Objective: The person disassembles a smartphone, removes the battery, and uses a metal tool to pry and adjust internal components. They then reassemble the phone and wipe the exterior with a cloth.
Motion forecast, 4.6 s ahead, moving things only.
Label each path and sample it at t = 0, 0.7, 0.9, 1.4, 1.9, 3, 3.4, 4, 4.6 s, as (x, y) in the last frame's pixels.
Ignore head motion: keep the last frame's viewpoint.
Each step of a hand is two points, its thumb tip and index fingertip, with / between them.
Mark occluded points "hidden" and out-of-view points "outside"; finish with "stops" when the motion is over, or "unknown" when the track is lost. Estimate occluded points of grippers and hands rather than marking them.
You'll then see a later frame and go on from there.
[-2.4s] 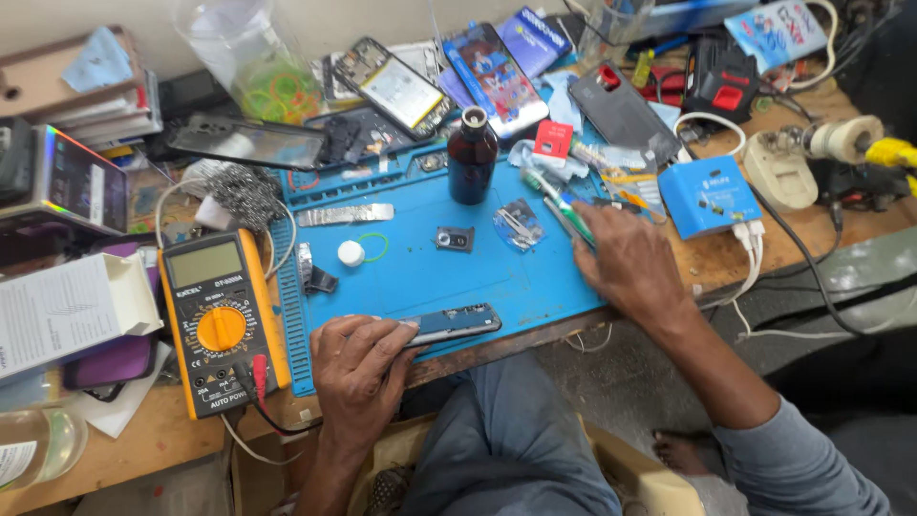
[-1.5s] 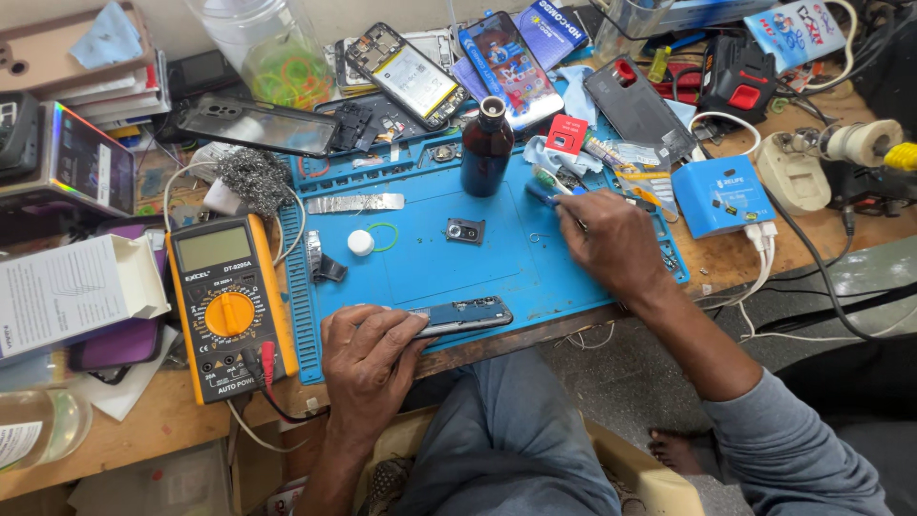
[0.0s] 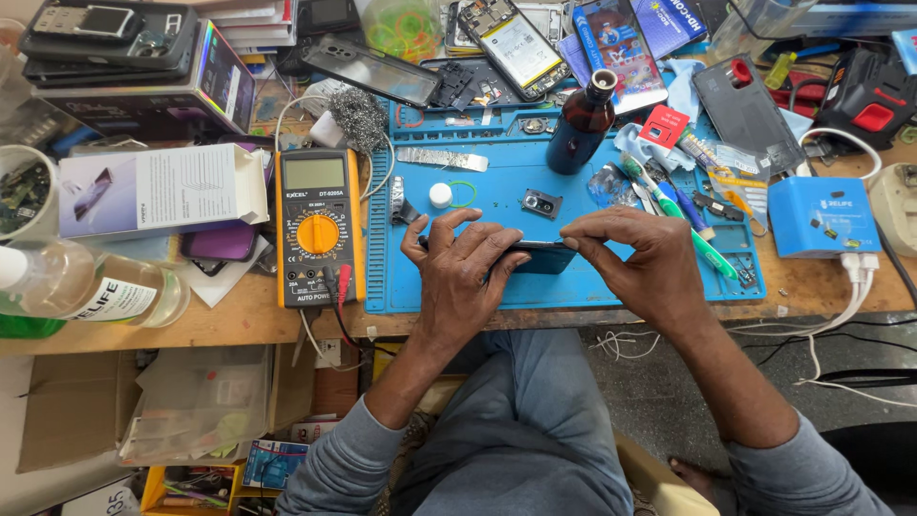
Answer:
dark smartphone with open grey back: (519, 255) (515, 256) (516, 257) (516, 258) (519, 255) (537, 241) (538, 243) (552, 235) (560, 299)
SIM ejector pin: (560, 238) (555, 237) (552, 237) (551, 241) (603, 258) hidden hidden hidden hidden
left hand: (526, 259)/(518, 236) (527, 261)/(519, 240) (527, 261)/(518, 240) (526, 261)/(518, 238) (525, 253)/(518, 234) (558, 187)/(562, 181) (557, 177)/(556, 180) (566, 178)/(564, 175) (512, 309)/(522, 292)
right hand: (571, 241)/(567, 228) (566, 241)/(558, 227) (562, 243)/(556, 231) (556, 241)/(556, 235) (606, 251)/(603, 238) (575, 239)/(575, 225) (573, 235)/(572, 226) (580, 234)/(586, 218) (538, 305)/(552, 285)

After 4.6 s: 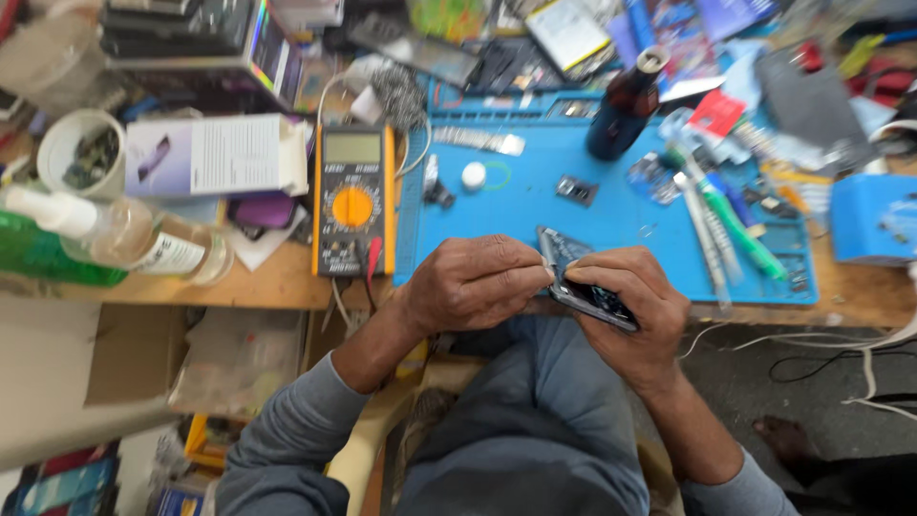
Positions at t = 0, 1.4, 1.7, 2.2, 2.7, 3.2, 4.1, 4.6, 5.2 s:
dark smartphone with open grey back: (585, 284) (609, 220) (602, 234) (582, 253) (582, 251) (583, 248) (586, 246) (615, 269) (614, 267)
SIM card tray: hidden hidden hidden hidden hidden hidden (568, 184) (549, 159) (545, 160)
left hand: (535, 290)/(546, 273) (603, 159)/(604, 156) (595, 167)/(594, 170) (577, 188)/(564, 194) (575, 183)/(576, 179) (580, 176)/(582, 176) (559, 163)/(569, 169) (539, 146)/(537, 145) (579, 180)/(580, 173)
right hand: (563, 290)/(578, 269) (606, 195)/(620, 167) (604, 201)/(610, 176) (582, 214)/(582, 195) (579, 211)/(583, 195) (582, 207)/(585, 191) (590, 204)/(595, 193) (618, 229)/(628, 211) (622, 232)/(632, 207)

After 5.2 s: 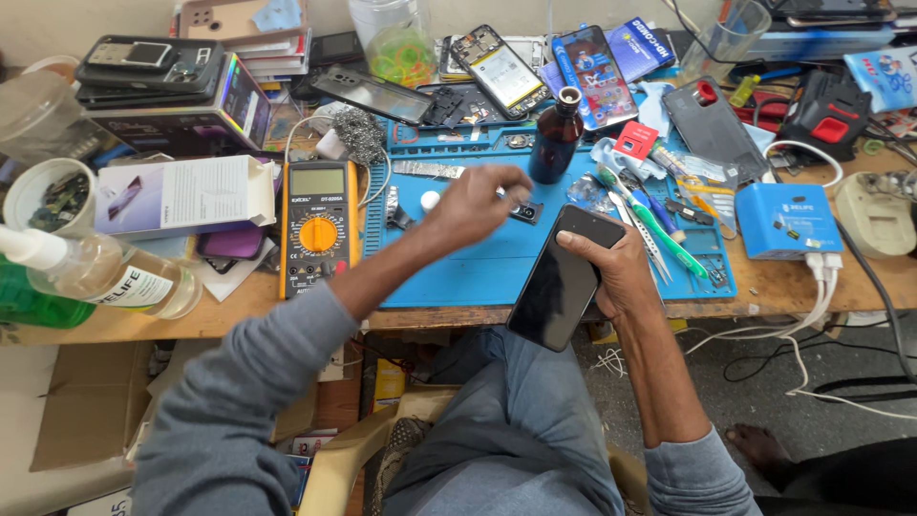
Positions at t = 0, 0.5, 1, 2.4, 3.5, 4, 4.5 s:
dark smartphone with open grey back: (565, 278) (557, 287) (585, 254) (503, 253) stops
white bottle cap: (430, 201) (430, 201) (430, 201) (430, 201) (563, 76) (568, 97) (570, 91)
left hand: (524, 201)/(525, 195) (530, 257)/(537, 244) (444, 322)/(438, 291) (474, 430)/(474, 402) (569, 86)/(572, 65) (587, 104)/(564, 88) (587, 89)/(571, 78)
right hand: (563, 242)/(570, 221) (575, 287)/(573, 269) (610, 282)/(612, 257) (573, 270)/(595, 225) (553, 381)/(550, 363) (565, 404)/(564, 385) (588, 259)/(592, 240)

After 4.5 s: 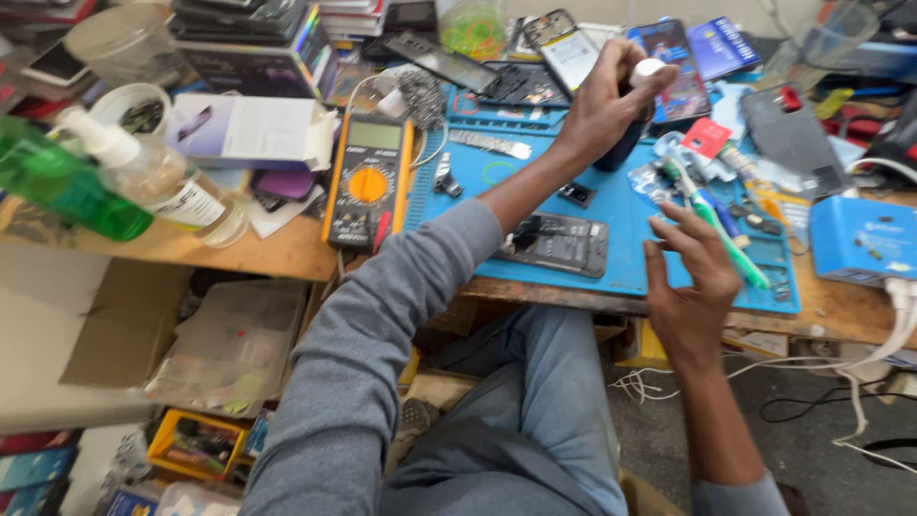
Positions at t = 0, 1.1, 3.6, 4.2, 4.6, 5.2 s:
smartphone with exposed gold board and black battery: hidden hidden outside outside (667, 339) (668, 417)
brown bottle: (626, 126) hidden hidden hidden (270, 202) (270, 202)
white bottle cap: (649, 72) hidden hidden hidden (236, 172) (236, 172)
left hand: (668, 70)/(651, 60) (601, 93)/(598, 70) unknown

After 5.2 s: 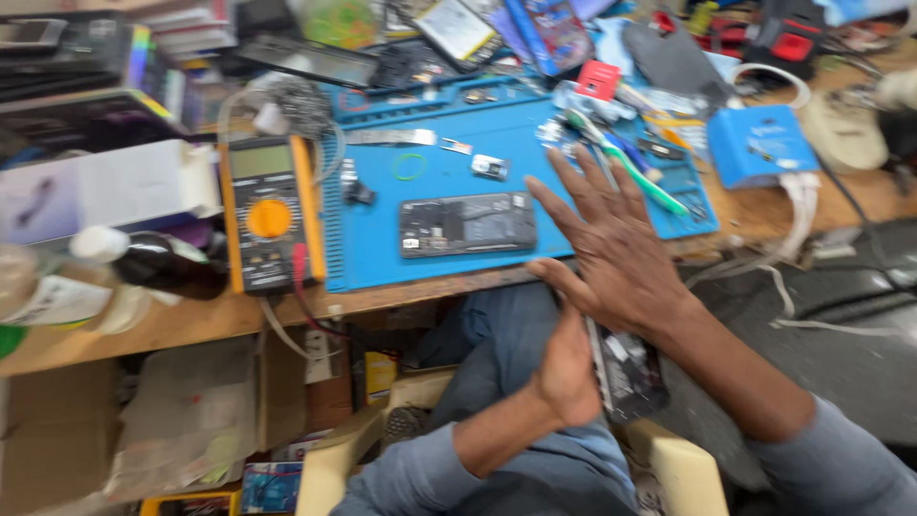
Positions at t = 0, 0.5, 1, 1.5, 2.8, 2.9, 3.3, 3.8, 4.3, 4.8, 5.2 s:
smartphone with exposed gold board and black battery: (628, 361) (623, 365) (607, 338) (603, 343) (598, 341) (595, 342) (596, 342) (594, 363) (578, 370) (570, 374) (582, 376)
left hand: (570, 283)/(639, 278) (567, 297)/(632, 293) (544, 280)/(620, 274) (548, 280)/(627, 285) (549, 278)/(620, 289) (559, 280)/(619, 290) (580, 293)/(602, 291) (577, 310)/(585, 322) (563, 321)/(574, 335) (554, 330)/(562, 338) (571, 324)/(578, 330)
right hand: (527, 269)/(532, 178) (524, 276)/(524, 193) (653, 229)/(591, 172) (611, 402)/(577, 293) (612, 401)/(583, 293) (619, 394)/(586, 290) (630, 297)/(629, 262) (608, 311)/(603, 295) (590, 323)/(584, 311) (580, 332)/(576, 319) (599, 318)/(590, 309)

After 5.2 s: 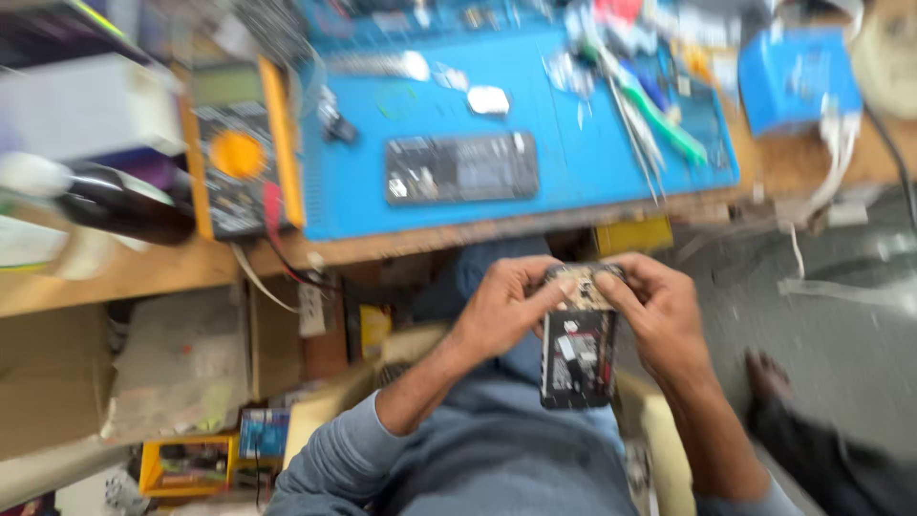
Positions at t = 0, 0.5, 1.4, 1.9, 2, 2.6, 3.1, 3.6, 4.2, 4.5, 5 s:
smartphone with exposed gold board and black battery: (579, 335) (510, 19) (482, 33) (478, 24) (482, 22) outside outside (534, 21) outside outside (537, 6)
left hand: (571, 279)/(578, 287) outside outside outside outside outside outside outside outside outside outside
right hand: (601, 274)/(592, 264) outside outside outside outside (484, 41)/outside (587, 3)/outside outside (600, 32)/outside (602, 14)/outside (581, 50)/(557, 25)

